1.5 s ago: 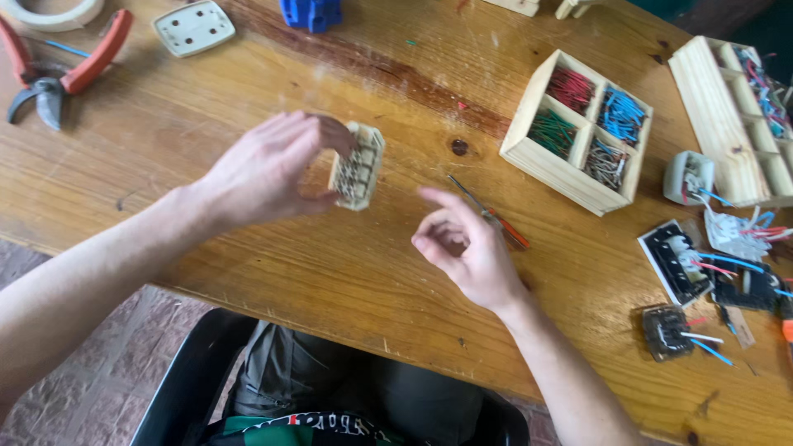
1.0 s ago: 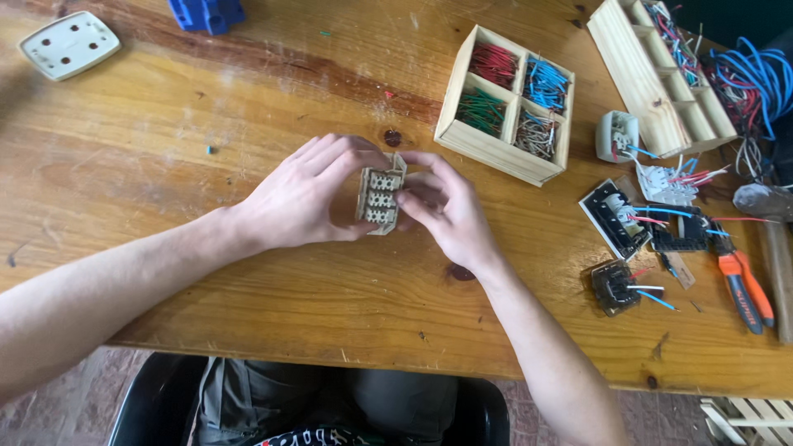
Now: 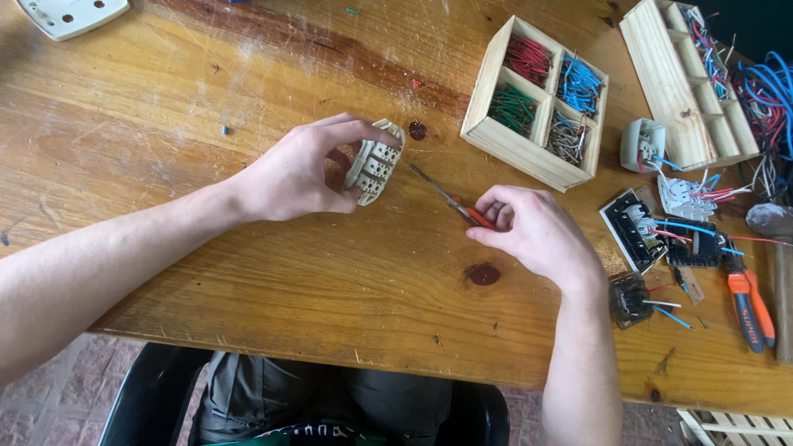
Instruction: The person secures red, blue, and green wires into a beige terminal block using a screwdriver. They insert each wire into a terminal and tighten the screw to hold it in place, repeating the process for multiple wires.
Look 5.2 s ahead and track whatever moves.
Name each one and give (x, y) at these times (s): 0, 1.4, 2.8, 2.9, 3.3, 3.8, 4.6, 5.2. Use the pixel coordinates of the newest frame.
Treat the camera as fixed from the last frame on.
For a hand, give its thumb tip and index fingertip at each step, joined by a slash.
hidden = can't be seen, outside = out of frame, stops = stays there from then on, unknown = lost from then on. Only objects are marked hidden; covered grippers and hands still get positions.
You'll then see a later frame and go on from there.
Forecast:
beige terminal block: (374, 162) (371, 214) (363, 142) (363, 142) (363, 139) (364, 149) (369, 173) (373, 175)
orange-handled screwdriver: (458, 206) (456, 199) (446, 191) (443, 196) (437, 197) (440, 193) (448, 182) (462, 182)
left hand: (357, 202)/(395, 140) (363, 221)/(400, 179) (345, 167)/(370, 72) (345, 167)/(369, 75) (350, 166)/(372, 87) (358, 170)/(372, 93) (360, 223)/(378, 131) (366, 208)/(399, 149)
right hand: (475, 238)/(477, 218) (515, 190)/(496, 178) (458, 209)/(474, 198) (455, 212)/(471, 204) (449, 210)/(462, 205) (451, 206)/(461, 204) (463, 182)/(465, 176) (472, 196)/(489, 185)

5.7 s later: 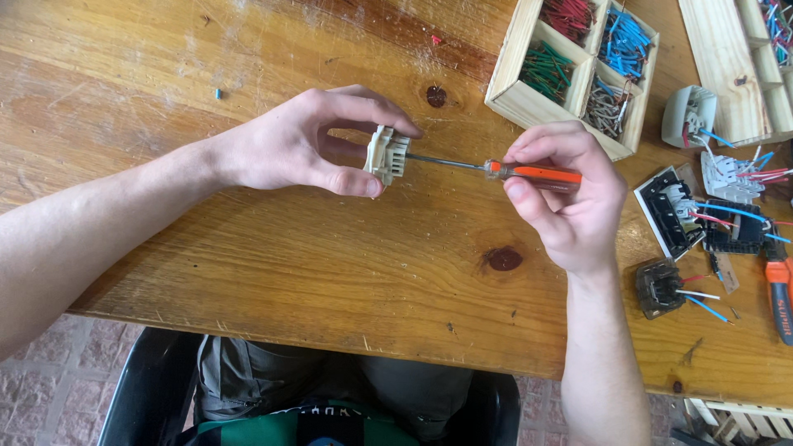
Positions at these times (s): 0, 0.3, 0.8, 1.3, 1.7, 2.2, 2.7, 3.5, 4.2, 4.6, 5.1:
beige terminal block: (387, 156) (386, 158) (385, 158) (386, 163) (387, 165) (388, 165) (385, 171) stops
orange-handled screwdriver: (492, 168) (491, 170) (486, 176) (478, 186) (483, 185) (496, 155) (466, 170) stops
left hand: (377, 194)/(416, 136) (377, 196)/(415, 138) (379, 198)/(415, 139) (378, 203)/(416, 145) (378, 204)/(416, 144) (375, 208)/(412, 145) (370, 224)/(395, 151) (371, 227)/(390, 164) stops
right hand: (515, 179)/(527, 157) (499, 183)/(523, 161) (486, 191)/(506, 165) (462, 206)/(475, 180) (475, 192)/(489, 172) (489, 171)/(503, 156) (464, 190)/(479, 177) (624, 79)/(625, 65) (572, 20)/outside (559, 23)/outside outside

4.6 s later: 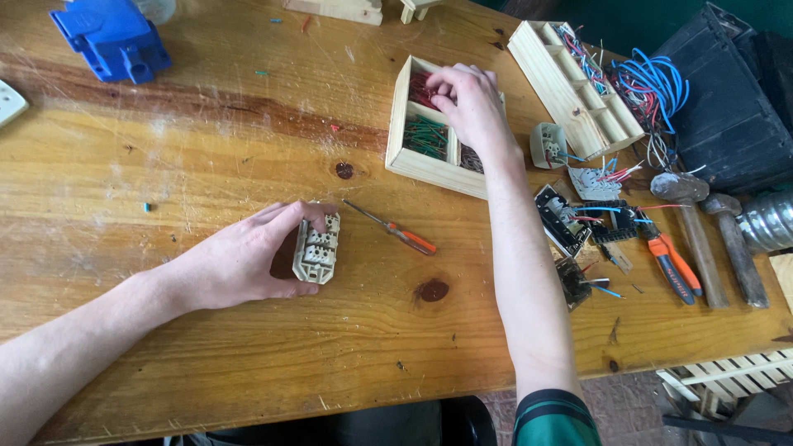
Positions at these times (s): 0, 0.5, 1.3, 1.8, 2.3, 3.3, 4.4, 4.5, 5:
beige terminal block: (317, 244) (317, 246) (317, 246) (294, 216) (312, 223) (318, 235) (318, 237) (317, 238) (324, 241)
short red wire: hidden (445, 79) (440, 85) (439, 83) (449, 87) (360, 236) (349, 247) (350, 249) (336, 264)
left hand: (314, 293)/(316, 237) (315, 294)/(318, 238) (315, 295)/(323, 225) (293, 207)/(297, 235) (313, 262)/(315, 197) (315, 274)/(323, 206) (317, 242)/(330, 235) (284, 243)/(324, 217) (324, 284)/(338, 228)
right hand: (430, 103)/(427, 85) (451, 73)/(447, 58) (456, 86)/(439, 71) (455, 78)/(443, 63) (451, 79)/(451, 75) (366, 232)/(356, 229) (355, 255)/(350, 244) (356, 254)/(353, 246) (341, 267)/(342, 266)

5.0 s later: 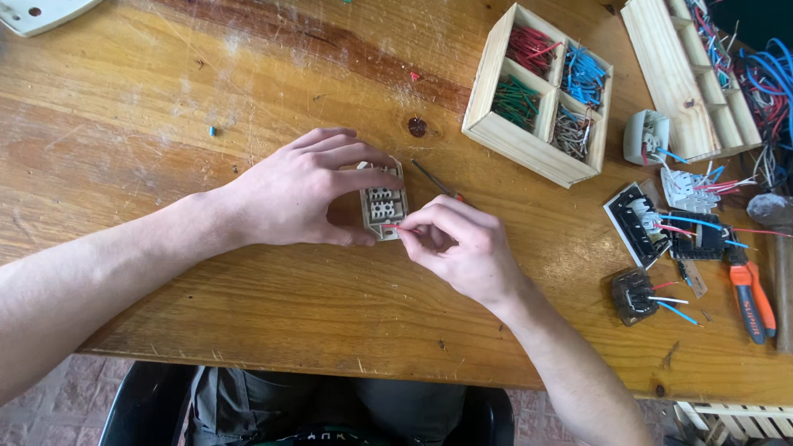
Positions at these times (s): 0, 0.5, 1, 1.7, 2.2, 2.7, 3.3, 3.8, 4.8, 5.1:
left hand: (375, 245)/(401, 188) (378, 246)/(399, 185) (379, 247)/(400, 187) (378, 246)/(399, 189) (378, 250)/(401, 190) (382, 248)/(402, 195) (393, 238)/(392, 177) (390, 229)/(390, 181) (385, 228)/(386, 177) (385, 232)/(393, 166)
right hand: (398, 231)/(400, 230) (404, 231)/(406, 230) (407, 229)/(409, 233) (406, 231)/(400, 229) (406, 227)/(406, 235) (410, 227)/(409, 241) (396, 230)/(399, 224) (396, 230)/(403, 234) (395, 225)/(401, 232) (423, 217)/(430, 206)

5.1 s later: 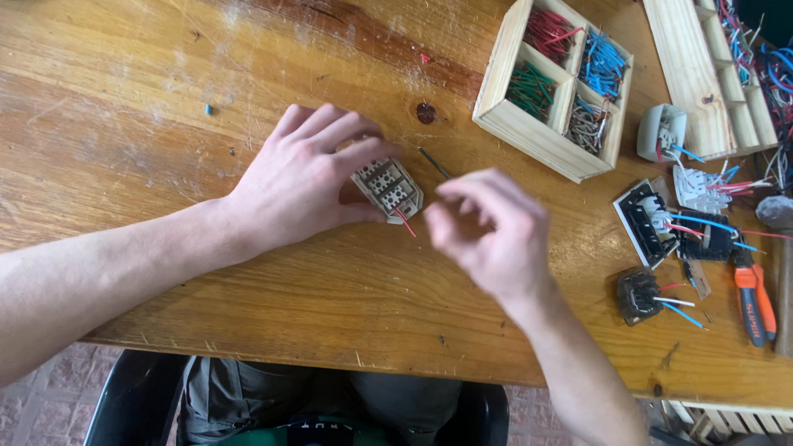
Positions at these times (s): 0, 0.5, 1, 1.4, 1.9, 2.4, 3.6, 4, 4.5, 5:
beige terminal block: (385, 183) (382, 184) (367, 179) (369, 180) (369, 180) (367, 177) stops
orange-handled screwdriver: (461, 187) (484, 162) (496, 191) (456, 214) (448, 218) (431, 207) (439, 197) (439, 191) (435, 192) (434, 202)
short red wire: (405, 222) (405, 229) (409, 199) hidden hidden hidden hidden hidden hidden hidden
left hand: (389, 221)/(400, 153) (389, 225)/(396, 153) (380, 209)/(395, 160) stops
right hand: (430, 208)/(437, 197) (486, 181)/(488, 161) (506, 197)/(529, 176) (459, 226)/(483, 209) (456, 238)/(487, 236) (422, 236)/(470, 209) (407, 220)/(494, 211) (411, 208)/(472, 191) (399, 217)/(460, 195) (385, 240)/(468, 211)

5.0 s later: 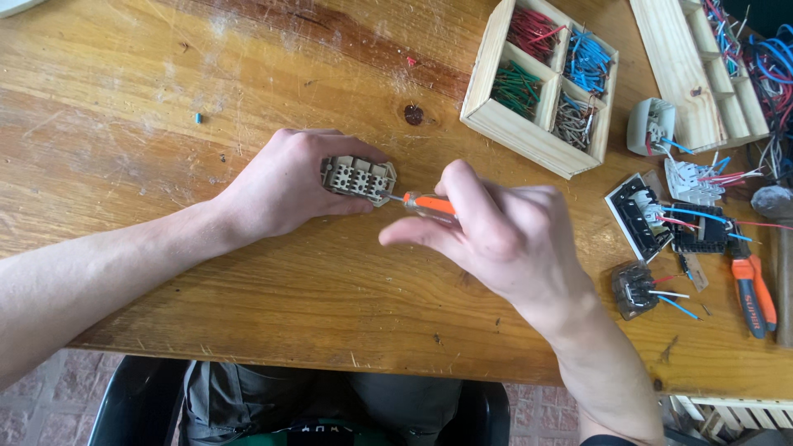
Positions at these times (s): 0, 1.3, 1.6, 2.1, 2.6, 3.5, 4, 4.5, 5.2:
beige terminal block: (358, 178) (358, 177) (358, 178) (359, 177) (358, 177) (356, 177) (357, 178) (359, 178) (366, 196)
orange-handled screwdriver: (424, 202) (424, 211) (424, 209) (423, 204) (425, 203) (428, 211) (445, 206) (486, 157) (462, 184)
short red wire: hidden hidden hidden hidden hidden hidden hidden (400, 206) (389, 231)
left hand: (372, 211)/(386, 162) (372, 210)/(387, 161) (376, 208)/(389, 161) (371, 209)/(387, 161) (376, 208)/(384, 161) (370, 210)/(379, 159) (370, 212)/(382, 162) (371, 214)/(385, 166) (361, 229)/(393, 190)
right hand: (378, 241)/(458, 210) (402, 227)/(435, 212) (423, 217)/(396, 219) (447, 202)/(412, 214) (395, 206)/(444, 207) (405, 231)/(429, 210) (399, 209)/(432, 202) (493, 166)/(512, 160) (479, 208)/(470, 181)

